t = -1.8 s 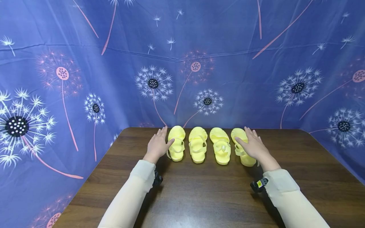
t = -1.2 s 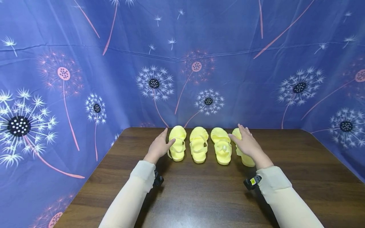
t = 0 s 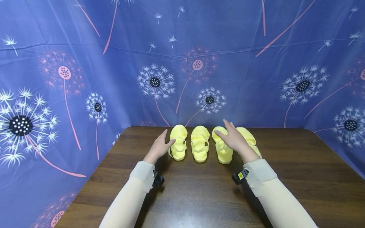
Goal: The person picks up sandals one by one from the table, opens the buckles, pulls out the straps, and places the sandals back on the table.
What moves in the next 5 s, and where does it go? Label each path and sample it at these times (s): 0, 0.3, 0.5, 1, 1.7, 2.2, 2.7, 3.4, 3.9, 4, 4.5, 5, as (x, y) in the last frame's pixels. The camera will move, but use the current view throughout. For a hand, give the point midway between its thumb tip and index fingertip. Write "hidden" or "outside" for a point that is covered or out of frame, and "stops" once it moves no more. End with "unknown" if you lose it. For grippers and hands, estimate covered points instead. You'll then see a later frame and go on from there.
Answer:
left hand: (174, 134) (173, 135) (173, 135) (174, 137) (175, 139) (175, 140) (175, 141) (175, 141) (175, 142) stops

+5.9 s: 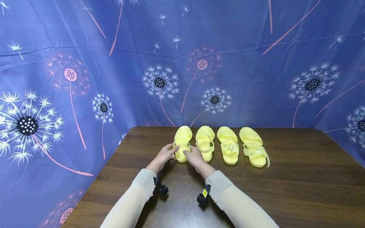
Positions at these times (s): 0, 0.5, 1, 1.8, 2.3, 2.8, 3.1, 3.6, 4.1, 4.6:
yellow sandal: (182, 144) (182, 145) (182, 146) (182, 148) (182, 149) (181, 150) (181, 152) (181, 153) stops
left hand: (180, 147) (180, 148) (179, 149) (179, 151) (179, 153) (179, 155) (179, 156) (179, 156) (179, 158) (178, 160)
right hand: (189, 149) (189, 150) (189, 152) (188, 155) (188, 156) (188, 158) (188, 160) (188, 160) (188, 162) (188, 164)

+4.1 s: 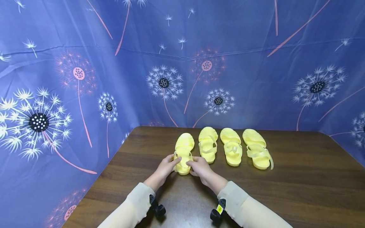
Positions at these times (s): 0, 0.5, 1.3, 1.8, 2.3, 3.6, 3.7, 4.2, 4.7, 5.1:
left hand: (182, 157) (181, 160) (181, 163) (181, 165) (180, 164) (179, 165) (179, 164) (178, 164) (174, 167) (176, 167)
right hand: (191, 162) (191, 164) (191, 167) (190, 169) (191, 165) (175, 158) stops

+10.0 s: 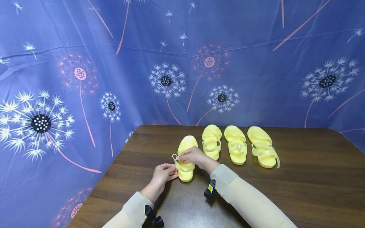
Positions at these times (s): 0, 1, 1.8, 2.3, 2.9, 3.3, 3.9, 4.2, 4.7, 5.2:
left hand: (179, 169) (179, 165) (180, 168) (179, 166) (179, 164) (177, 159) (178, 158) (175, 154) (168, 149) (179, 156)

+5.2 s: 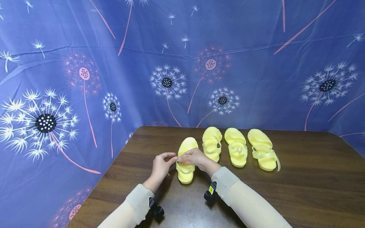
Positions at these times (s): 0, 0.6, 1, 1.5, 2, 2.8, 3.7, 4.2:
right hand: (181, 161) (182, 160) (184, 159) (187, 156) (184, 157) (188, 156) stops

